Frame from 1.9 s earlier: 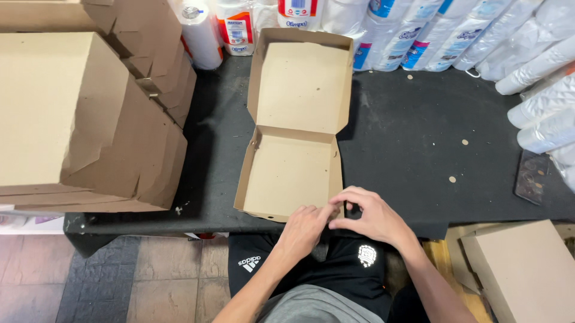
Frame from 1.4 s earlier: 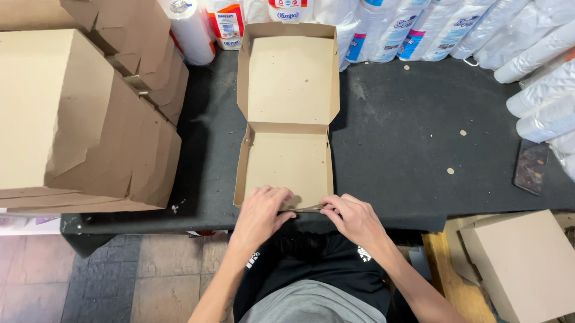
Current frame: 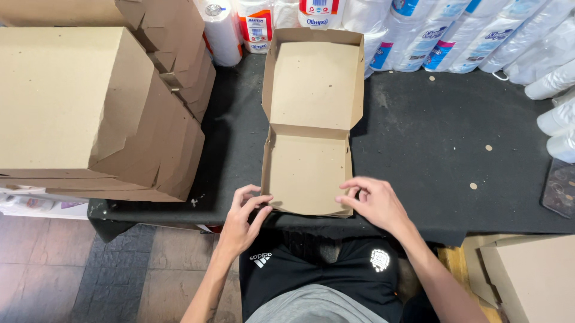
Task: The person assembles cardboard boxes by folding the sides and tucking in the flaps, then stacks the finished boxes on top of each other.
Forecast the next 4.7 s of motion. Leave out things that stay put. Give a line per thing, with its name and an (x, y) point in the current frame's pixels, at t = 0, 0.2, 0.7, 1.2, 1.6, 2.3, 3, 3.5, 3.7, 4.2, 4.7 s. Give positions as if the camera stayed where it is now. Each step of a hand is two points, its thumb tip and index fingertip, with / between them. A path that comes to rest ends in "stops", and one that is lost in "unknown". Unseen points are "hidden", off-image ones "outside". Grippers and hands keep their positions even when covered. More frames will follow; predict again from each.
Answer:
brown cardboard pizza box: (311, 128) (312, 127) (319, 167) (310, 174) (310, 176) (340, 180) (336, 182) (287, 178) (141, 137) outside outside
left hand: (267, 207)/(269, 202) (268, 208)/(265, 208) (261, 200)/(264, 194) (272, 195)/(267, 195) (283, 215)/(267, 200) (280, 213)/(275, 210) (287, 218)/(280, 200) (227, 238)/(213, 219) (79, 253)/(79, 265) outside (21, 166)/outside
right hand: (343, 195)/(344, 186) (347, 144)/(356, 126) (369, 167)/(364, 152) (337, 199)/(357, 180) (336, 194)/(353, 180) (379, 194)/(378, 183) (371, 201)/(368, 190) (353, 205)/(344, 212) (347, 197)/(341, 197) (340, 205)/(338, 205) (339, 207)/(337, 207)

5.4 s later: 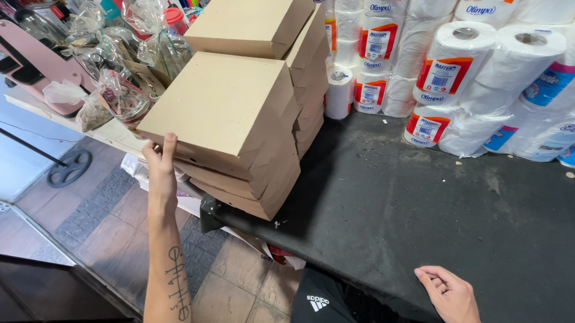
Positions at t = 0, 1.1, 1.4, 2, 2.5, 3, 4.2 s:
brown cardboard pizza box: (218, 106) (207, 117) (212, 124) (145, 9) outside outside hidden
brown cardboard pizza box: (261, 148) (280, 140) (295, 124) (255, 34) (241, 30) (240, 22) (240, 22)
left hand: (170, 135)/(152, 139) (174, 176)/(168, 170) (172, 182)/(150, 161) (118, 51)/(146, 33) outside/(153, 23) (280, 29)/outside (378, 267)/(366, 266)
right hand: (418, 275)/(417, 275) (298, 230)/(322, 172) (245, 197)/(296, 137) (317, 245)/(314, 195) (401, 264)/(401, 252) (399, 264)/(400, 250) (421, 303)/(424, 300)

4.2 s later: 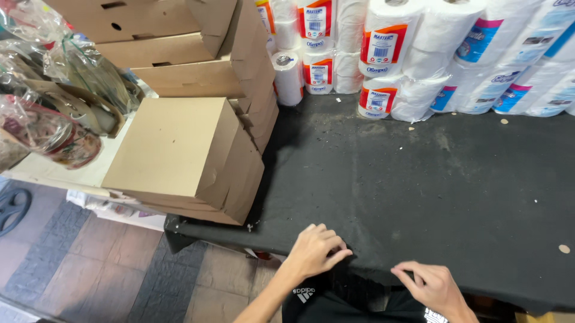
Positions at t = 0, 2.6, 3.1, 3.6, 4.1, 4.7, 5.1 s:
brown cardboard pizza box blank: hidden outside hidden outside (383, 211) (380, 184) (382, 180)
right hand: (396, 273)/(398, 270) outside unknown

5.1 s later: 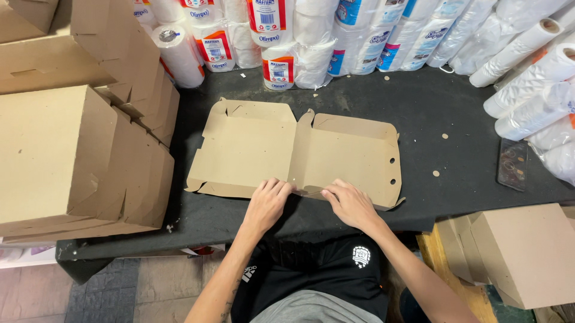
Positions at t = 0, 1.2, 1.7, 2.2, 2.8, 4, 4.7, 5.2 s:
brown cardboard pizza box blank: (296, 153) (345, 153) (342, 150) (344, 172) (359, 157) (327, 157) (316, 155) (313, 155)
left hand: (288, 192)/(290, 192) (252, 213)/(254, 210) (278, 196)/(278, 195) (268, 183)/(283, 182) (337, 202)/(331, 190) (298, 200)/(294, 199) (293, 206)/(291, 198) (270, 215)/(267, 195)
right hand: (327, 193)/(324, 199) (301, 209)/(297, 198) (304, 193)/(299, 195) (377, 227)/(378, 234) (386, 271)/(392, 235) (399, 194)/(402, 183) (306, 196)/(317, 196) (298, 224)/(296, 219)

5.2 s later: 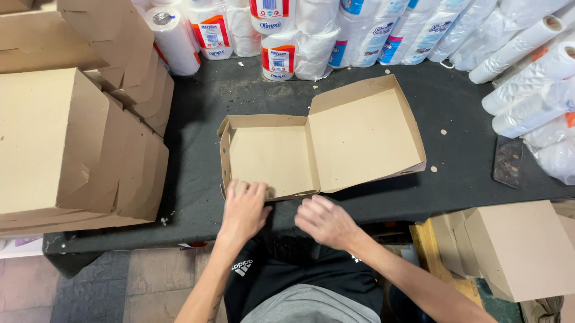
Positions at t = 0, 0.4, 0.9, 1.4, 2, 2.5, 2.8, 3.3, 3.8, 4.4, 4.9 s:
brown cardboard pizza box blank: (313, 151) (311, 153) (297, 149) (303, 168) (303, 132) (300, 127) (303, 128) (300, 129) (297, 129) (299, 128) (304, 168)
left hand: (268, 211)/(265, 191) (240, 241)/(262, 226) (324, 223)/(335, 210) (333, 209)/(328, 201) (252, 113)/(250, 91) (263, 140)/(250, 130) (270, 218)/(266, 212) (263, 207)/(266, 205) (265, 210)/(267, 209) (261, 209)/(258, 208) (243, 204)/(252, 197)
right hand: (297, 221)/(295, 216) (354, 175)/(365, 168) (342, 165)/(347, 149) (347, 212)/(355, 213) (332, 211)/(328, 200) (333, 212)/(332, 202) (330, 209)/(326, 200) (329, 211)/(325, 203) (328, 213)/(322, 204) (333, 124)/(338, 111) (355, 175)/(346, 163)

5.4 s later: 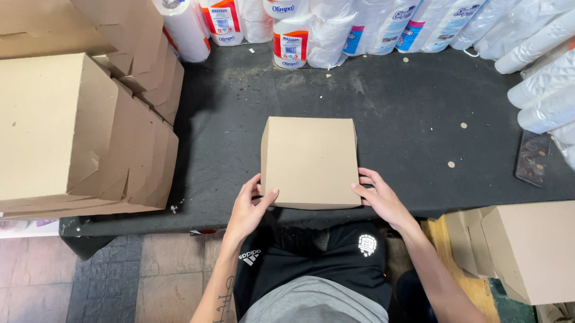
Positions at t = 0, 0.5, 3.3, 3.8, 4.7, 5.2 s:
brown cardboard pizza box blank: (310, 163) (294, 164) hidden hidden hidden (54, 100)
flat cardboard box blank: hidden hidden outside outside (537, 168) (301, 167)
left hand: (281, 191)/(261, 178) (259, 216)/(244, 195) unknown
right hand: (350, 185)/(359, 171) (333, 214)/(345, 175) outside outside (559, 268)/(534, 261) (354, 219)/(348, 211)

